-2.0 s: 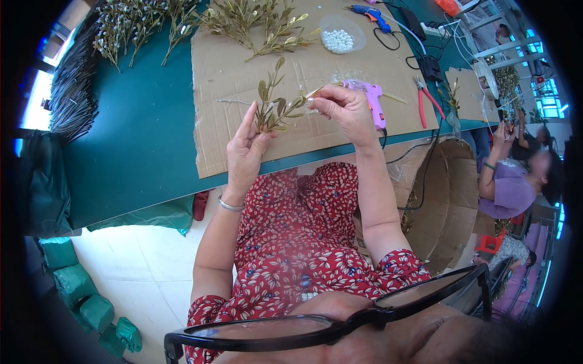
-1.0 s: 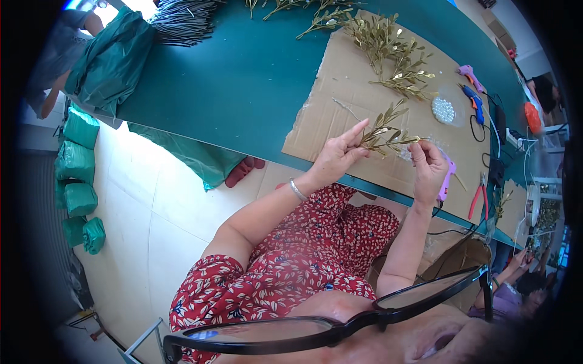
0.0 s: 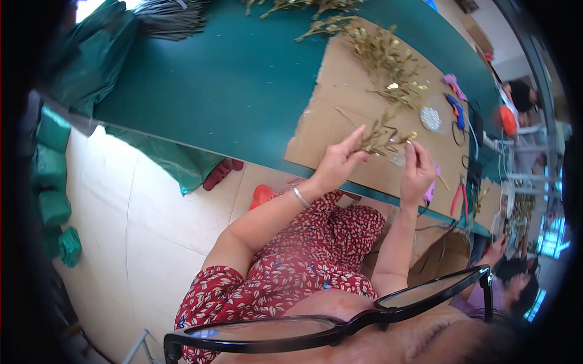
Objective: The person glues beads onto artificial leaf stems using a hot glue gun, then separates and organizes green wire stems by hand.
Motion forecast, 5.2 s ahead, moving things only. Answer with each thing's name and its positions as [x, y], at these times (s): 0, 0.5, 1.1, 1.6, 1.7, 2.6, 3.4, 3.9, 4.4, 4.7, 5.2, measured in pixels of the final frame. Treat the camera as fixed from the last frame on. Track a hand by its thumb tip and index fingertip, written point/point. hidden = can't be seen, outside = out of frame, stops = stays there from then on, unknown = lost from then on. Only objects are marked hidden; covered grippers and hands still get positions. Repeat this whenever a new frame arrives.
gold leaf sprig: [380, 138] [368, 135] [365, 133] [361, 123] [360, 123] [360, 126] [364, 131] [364, 131] [364, 132] [364, 131] [362, 125]
pink glue gun with orange trigger: [435, 173] [435, 173] [435, 173] [425, 163] [425, 163] [408, 187] [406, 185] [407, 185] [409, 186] [411, 185] [414, 184]
white pearl bead: [407, 143] [400, 147] [389, 144] [387, 125] [386, 124] [383, 115] hidden hidden hidden hidden hidden
left hand: [362, 154]/[362, 125] [357, 153]/[357, 128] [353, 152]/[354, 127] [347, 139]/[355, 124] [347, 137]/[355, 123] [353, 148]/[347, 122] stops
right hand: [409, 145]/[411, 143] [400, 152]/[402, 148] [407, 156]/[410, 151] [419, 178]/[425, 175] [419, 180]/[423, 176] [390, 196]/[388, 194] [390, 195]/[389, 191] [390, 195]/[389, 192] [391, 195]/[390, 192] [393, 194]/[391, 191] [398, 195]/[396, 188]

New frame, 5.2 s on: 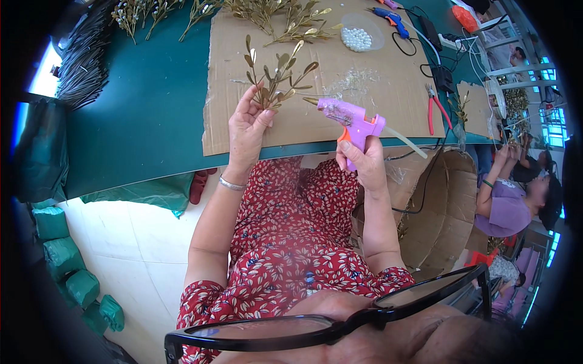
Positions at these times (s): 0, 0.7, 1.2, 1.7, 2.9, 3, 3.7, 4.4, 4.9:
gold leaf sprig: [274, 83] [269, 75] [276, 79] [285, 77] [274, 83] [274, 84] [284, 86] [286, 88] [290, 89]
pink glue gun with orange trigger: [356, 122] [384, 92] stops
white pearl bead: hidden hidden hidden hidden [325, 99] [324, 100] [308, 96] stops
right hand: [345, 141]/[342, 133] [385, 100]/[388, 100] [361, 29]/[362, 25] [365, 29]/[366, 26] [330, 102]/[326, 94] [329, 102]/[324, 94] [308, 102]/[311, 93] stops

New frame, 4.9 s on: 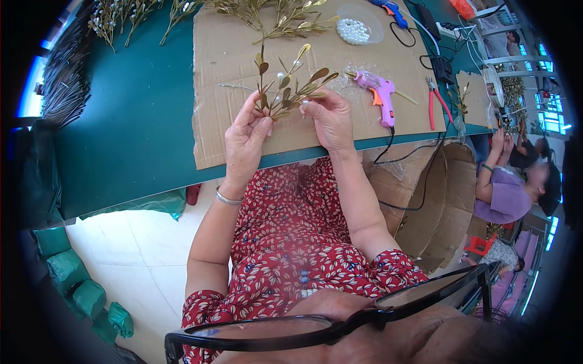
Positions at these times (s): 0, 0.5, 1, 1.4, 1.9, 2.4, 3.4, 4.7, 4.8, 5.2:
gold leaf sprig: [284, 91] [283, 91] [285, 91] [285, 91] [286, 90] [295, 83] [291, 143] [318, 146] [320, 147] [302, 130]
left hand: [268, 119]/[257, 93] [268, 119]/[257, 93] [268, 119]/[257, 93] [269, 119]/[257, 93] [270, 119]/[259, 93] [277, 111]/[270, 83] [208, 142]/[206, 142] [200, 146]/[205, 152] [202, 155]/[203, 156] [212, 183]/[216, 182]
right hand: [304, 106]/[306, 94] [303, 106]/[306, 96] [303, 107]/[306, 97] [302, 106]/[306, 96] [303, 107]/[306, 98] [322, 91]/[317, 81] [323, 127]/[324, 119] [345, 149]/[347, 143] [344, 150]/[345, 144] [333, 120]/[330, 113]

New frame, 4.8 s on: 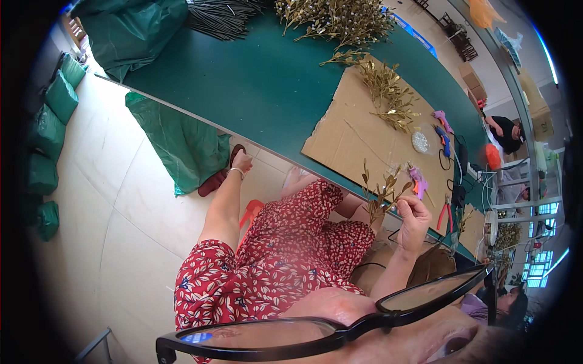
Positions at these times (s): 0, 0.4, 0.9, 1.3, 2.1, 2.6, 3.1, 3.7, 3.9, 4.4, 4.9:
gold leaf sprig: [383, 193] [378, 176] [385, 170] [379, 170] [378, 173] [373, 150] [367, 138] [368, 141] [373, 140] [370, 149] [373, 153]
pink glue gun with orange trigger: [420, 182] [420, 182] [420, 182] [420, 182] [420, 182] [420, 182] [419, 183] [445, 192] [452, 203] [426, 193] [424, 192]
white pearl bead: hidden hidden [392, 185] [385, 186] [380, 191] [377, 170] [370, 155] [355, 146] [362, 145] [358, 155] [362, 160]
left hand: [249, 156]/[248, 159] [260, 179]/[261, 180] [367, 183]/[371, 179] [361, 180]/[366, 170] [359, 185]/[362, 173] [359, 162]/[365, 152] [354, 151]/[358, 140] [346, 140]/[363, 148] [354, 138]/[367, 147] [354, 143]/[363, 153] [358, 146]/[365, 155]
right hand: [397, 201]/[399, 198] [400, 179]/[399, 175] [406, 181]/[404, 176] [395, 193]/[394, 183] [382, 194]/[387, 188] [424, 203]/[432, 201] [414, 194]/[417, 195] [431, 199]/[439, 196] [433, 212]/[438, 200] [412, 207]/[408, 199] [411, 205]/[405, 197]

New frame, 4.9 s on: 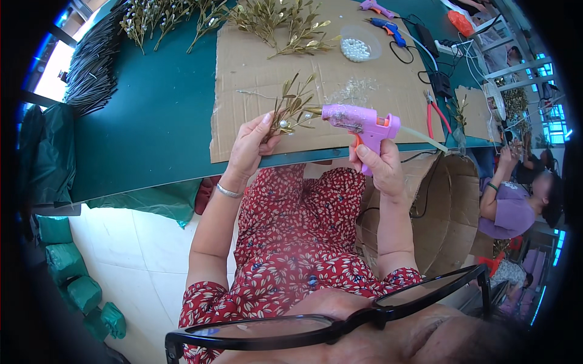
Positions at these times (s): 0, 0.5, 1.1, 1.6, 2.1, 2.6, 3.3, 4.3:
gold leaf sprig: [291, 108] [294, 110] [299, 111] [299, 111] [300, 111] [292, 98] [300, 82] [251, 100]
pink glue gun with orange trigger: [367, 125] [371, 123] [380, 125] [379, 126] [379, 126] [381, 107] [413, 100] [382, 96]
white pearl bead: [283, 124] [286, 125] [290, 126] [291, 126] [292, 126] hidden hidden [245, 120]
left hand: [267, 115]/[286, 115] [270, 115]/[288, 115] [275, 115]/[290, 117] [275, 116]/[291, 118] [275, 116]/[290, 117] [266, 111]/[279, 102] [282, 98]/[292, 93] [236, 119]/[256, 106]
right hand: [361, 147]/[352, 138] [366, 145]/[358, 138] [370, 146]/[365, 142] [370, 147]/[365, 141] [371, 147]/[364, 140] [391, 123]/[383, 118] [418, 104]/[414, 101] [391, 92]/[396, 91]

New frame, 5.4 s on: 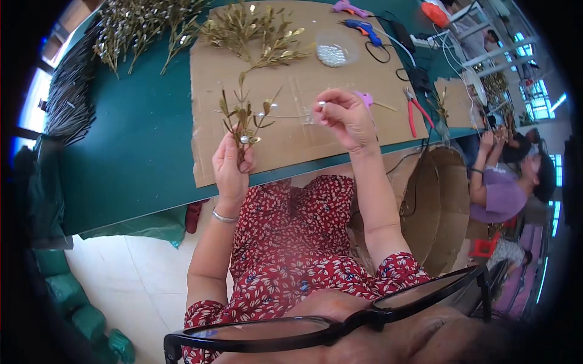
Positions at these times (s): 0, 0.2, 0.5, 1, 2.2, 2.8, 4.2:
gold leaf sprig: [243, 119] [255, 116] [259, 120] [269, 120] [273, 121] [272, 121] [259, 103]
white pearl bead: [244, 139] [253, 138] [261, 140] [271, 141] [275, 141] [276, 142] hidden
white pearl bead: [322, 105] [324, 122] [307, 122] [292, 118] [295, 124] [292, 125] hidden
left hand: [228, 138]/[243, 123] [237, 134]/[252, 120] [239, 136]/[255, 127] [249, 135]/[259, 121] [253, 136]/[261, 123] [253, 136]/[262, 124] [244, 120]/[254, 112]
right hand: [326, 104]/[320, 95] [331, 125]/[324, 116] [311, 129]/[308, 119] [294, 125]/[294, 113] [296, 131]/[295, 118] [294, 132]/[296, 123] [294, 213]/[285, 205]

